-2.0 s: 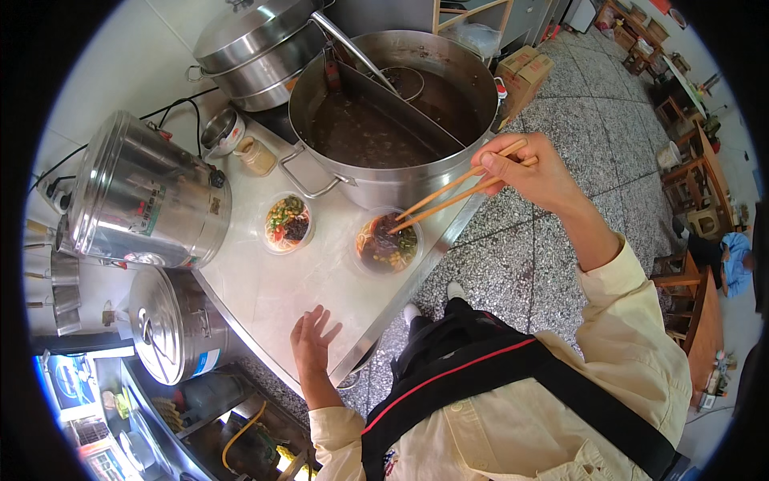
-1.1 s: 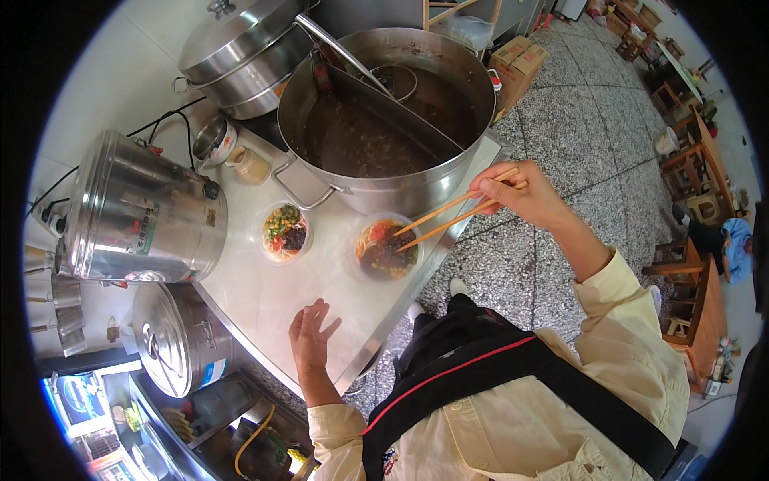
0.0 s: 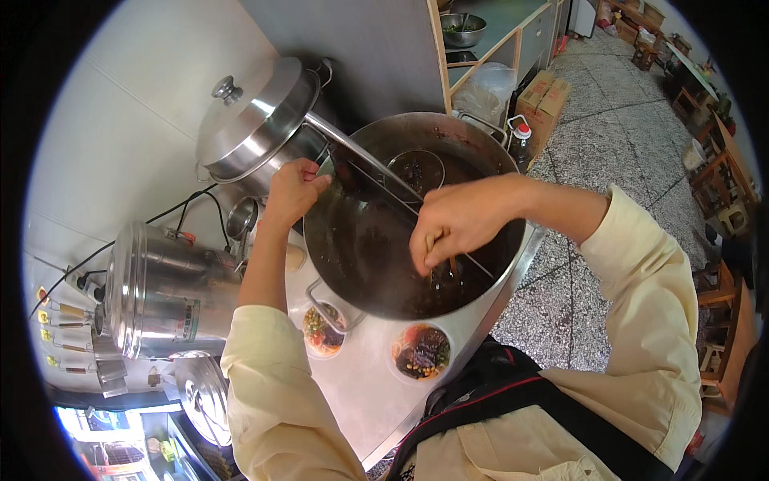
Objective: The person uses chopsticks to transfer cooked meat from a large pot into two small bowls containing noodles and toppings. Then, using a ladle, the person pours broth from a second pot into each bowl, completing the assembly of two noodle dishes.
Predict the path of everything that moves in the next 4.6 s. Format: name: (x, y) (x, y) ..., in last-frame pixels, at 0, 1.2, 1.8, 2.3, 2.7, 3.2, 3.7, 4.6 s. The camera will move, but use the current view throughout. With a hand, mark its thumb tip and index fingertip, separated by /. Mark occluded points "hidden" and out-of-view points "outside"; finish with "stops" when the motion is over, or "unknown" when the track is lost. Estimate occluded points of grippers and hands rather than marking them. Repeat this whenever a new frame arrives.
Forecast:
wooden chopsticks: (440, 255) (418, 233) (408, 234) (426, 222) (405, 230) (416, 246) (412, 254) (413, 261)
wire strainer with dark red handle: (340, 180) (344, 200) (347, 202) (346, 201) (344, 201) (344, 206) stops
left hand: (327, 180)/(314, 175) (312, 166)/(308, 170) (335, 166)/(329, 176) (322, 161)/(317, 174) (310, 152)/(311, 161) (314, 156)/(313, 164) (321, 164)/(316, 175) (333, 176)/(331, 187)
right hand: (434, 266)/(428, 268) (416, 232)/(409, 232) (406, 238)/(400, 239) (416, 213)/(410, 216) (404, 240)/(399, 242) (398, 245)/(395, 249) (400, 254)/(398, 259) (401, 266)/(400, 270)

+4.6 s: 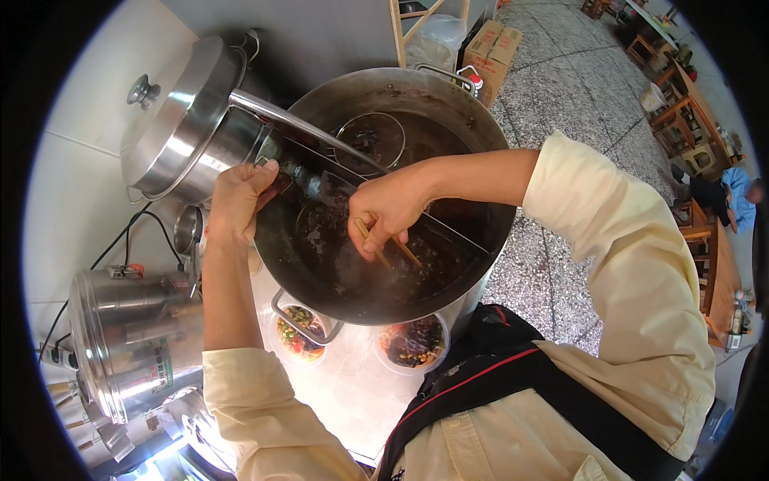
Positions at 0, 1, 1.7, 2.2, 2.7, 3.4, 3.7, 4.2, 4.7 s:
wooden chopsticks: (387, 244) (397, 215) (401, 236) (392, 239) (386, 251) (393, 237) (396, 217) (396, 208) (394, 196)
wire strainer with dark red handle: (300, 195) (286, 184) stops
right hand: (374, 253)/(373, 257) (389, 224)/(385, 229) (383, 235)/(382, 240) (382, 247)/(380, 252) (373, 259)/(375, 260) (373, 233)/(382, 233) (374, 205)/(390, 210) (376, 189)/(385, 195) (374, 169)/(392, 177)

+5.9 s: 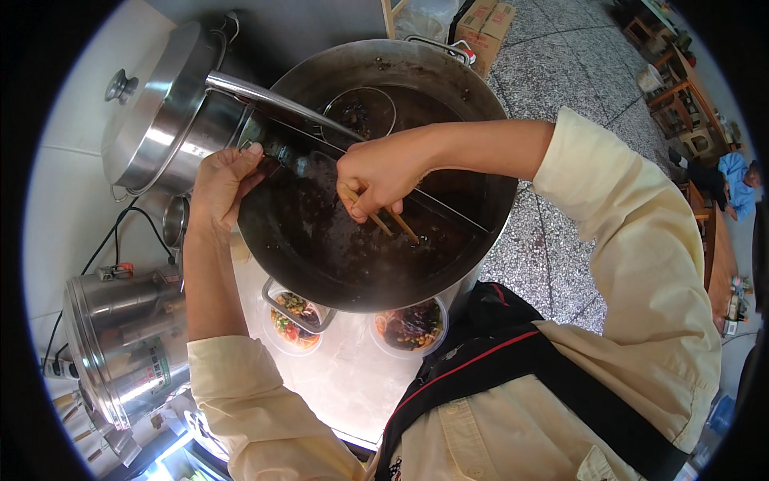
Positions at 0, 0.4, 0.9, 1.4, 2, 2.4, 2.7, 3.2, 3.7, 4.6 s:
wooden chopsticks: (384, 216) (385, 212) (388, 200) (389, 184) (389, 189) (392, 185) (398, 170) (389, 178) (398, 205) (426, 173)
wire strainer with dark red handle: (274, 168) (273, 168) (276, 168) (278, 168) (277, 169) (275, 170) (271, 170) (268, 170) (265, 170) (268, 143)
piece of braised meat: hidden hidden hidden hidden hidden hidden hidden (353, 255) (351, 259) (324, 218)
left hand: (259, 143)/(257, 157) (258, 144)/(257, 158) (262, 145)/(261, 157) (265, 144)/(261, 156) (264, 146)/(262, 159) (261, 147)/(260, 160) (256, 149)/(257, 158) (253, 147)/(255, 157) (256, 145)/(255, 157) (194, 222)/(195, 223)
right hand: (362, 218)/(373, 214) (361, 212)/(370, 212) (360, 184)/(372, 186) (366, 151)/(384, 159) (369, 157)/(374, 166) (373, 154)/(380, 164) (384, 126)/(390, 136) (377, 136)/(379, 146) (396, 171)/(396, 177) (452, 133)/(435, 142)

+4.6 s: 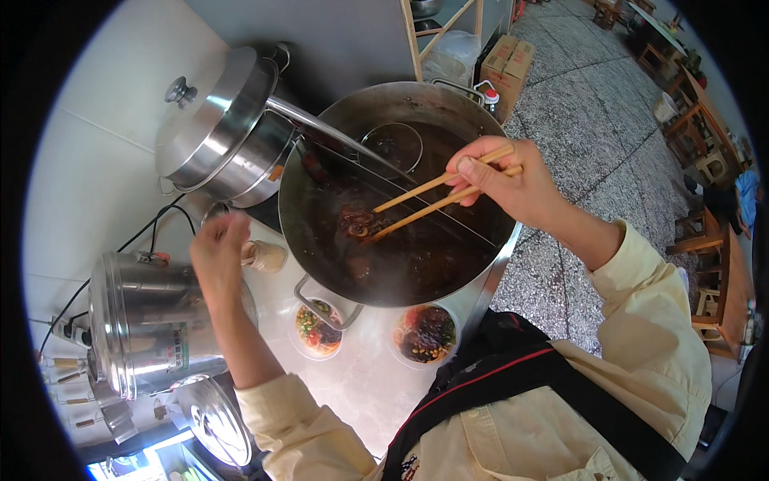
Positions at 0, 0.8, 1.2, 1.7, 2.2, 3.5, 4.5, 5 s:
wooden chopsticks: (442, 192) (407, 251) (403, 245) (385, 262) (319, 372) (350, 354) (347, 341) (428, 252)
piece of braised meat: (359, 224) (343, 221) (348, 221) (330, 226) (281, 338) (319, 338) stops
left hand: (241, 221)/(241, 223) (316, 350)/(327, 348) (314, 359)/(319, 356) (323, 349)/(325, 345) (326, 353)/(328, 352) (332, 359)/(334, 358) (332, 362)/(334, 360) (230, 359)/(222, 345)
right hand: (462, 160)/(450, 168) (450, 292)/(452, 281) (458, 293)/(458, 282) (458, 298)/(455, 295) (388, 389)/(380, 388) (365, 346)/(361, 341) (368, 335)/(362, 331) (510, 232)/(489, 230)

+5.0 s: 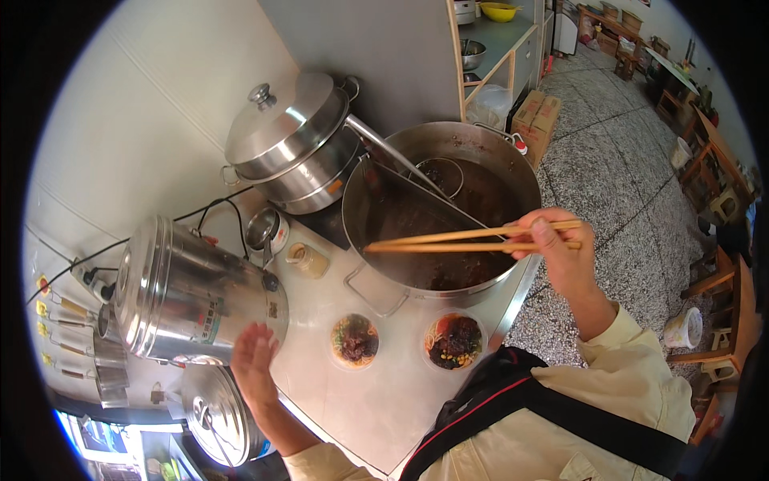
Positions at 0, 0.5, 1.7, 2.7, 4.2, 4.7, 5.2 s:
wooden chopsticks: (471, 240) (523, 226) (515, 194) (469, 228) (464, 221) (460, 215) (459, 228)
wire strainer with dark red handle: (371, 177) (368, 180) (382, 192) (382, 191) (392, 193) (396, 189) (393, 182)
left hand: (264, 337)/(258, 325) (361, 172)/(348, 175) (352, 153)/(348, 166) (348, 140)/(341, 161) (347, 137)/(341, 157) (364, 134)/(345, 156) (359, 127)/(347, 148)
right hand: (533, 223)/(518, 226) (571, 217)/(559, 220) (554, 186)/(542, 185) (499, 240)/(490, 232) (500, 249)/(492, 236) (487, 244)/(485, 227) (498, 270)/(499, 250)

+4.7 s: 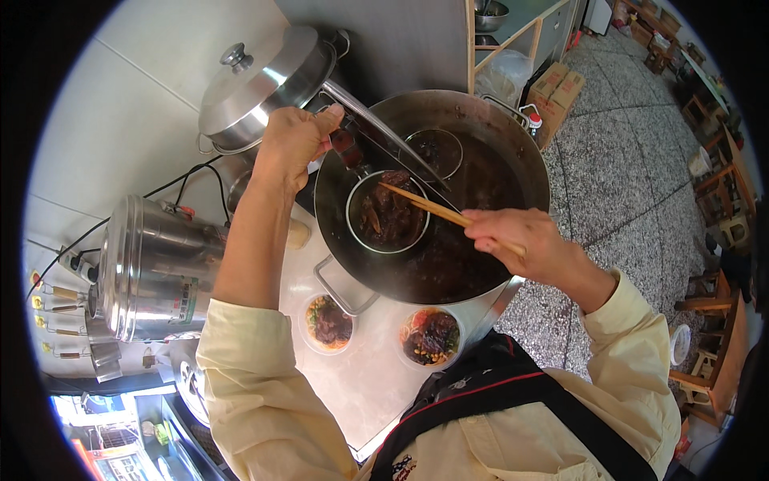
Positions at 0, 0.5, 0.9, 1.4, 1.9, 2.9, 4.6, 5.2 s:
wooden chopsticks: (447, 214) (444, 229) (458, 227) (464, 226) (466, 221) (355, 360) (334, 331) (350, 328)
wire strainer with dark red handle: (367, 183) (362, 177) (356, 174) (360, 179) (350, 157) (342, 165) stops
piece of braised meat: (392, 191) (378, 181) (386, 172) (387, 173) (393, 171) (274, 340) (306, 351) (309, 372)
left hand: (341, 104)/(316, 131) (334, 96)/(318, 122) (314, 96)/(309, 113) (333, 110)/(325, 131) (338, 136)/(323, 147) (286, 400)/(290, 395) (316, 404)/(319, 397) (309, 393)/(312, 385)
right hand: (476, 252)/(475, 233) (483, 283)/(487, 266) (499, 289)/(504, 271) (512, 290)/(516, 272) (519, 283)/(525, 264) (415, 392)/(402, 399) (346, 318)/(345, 316) (373, 317)/(366, 308)

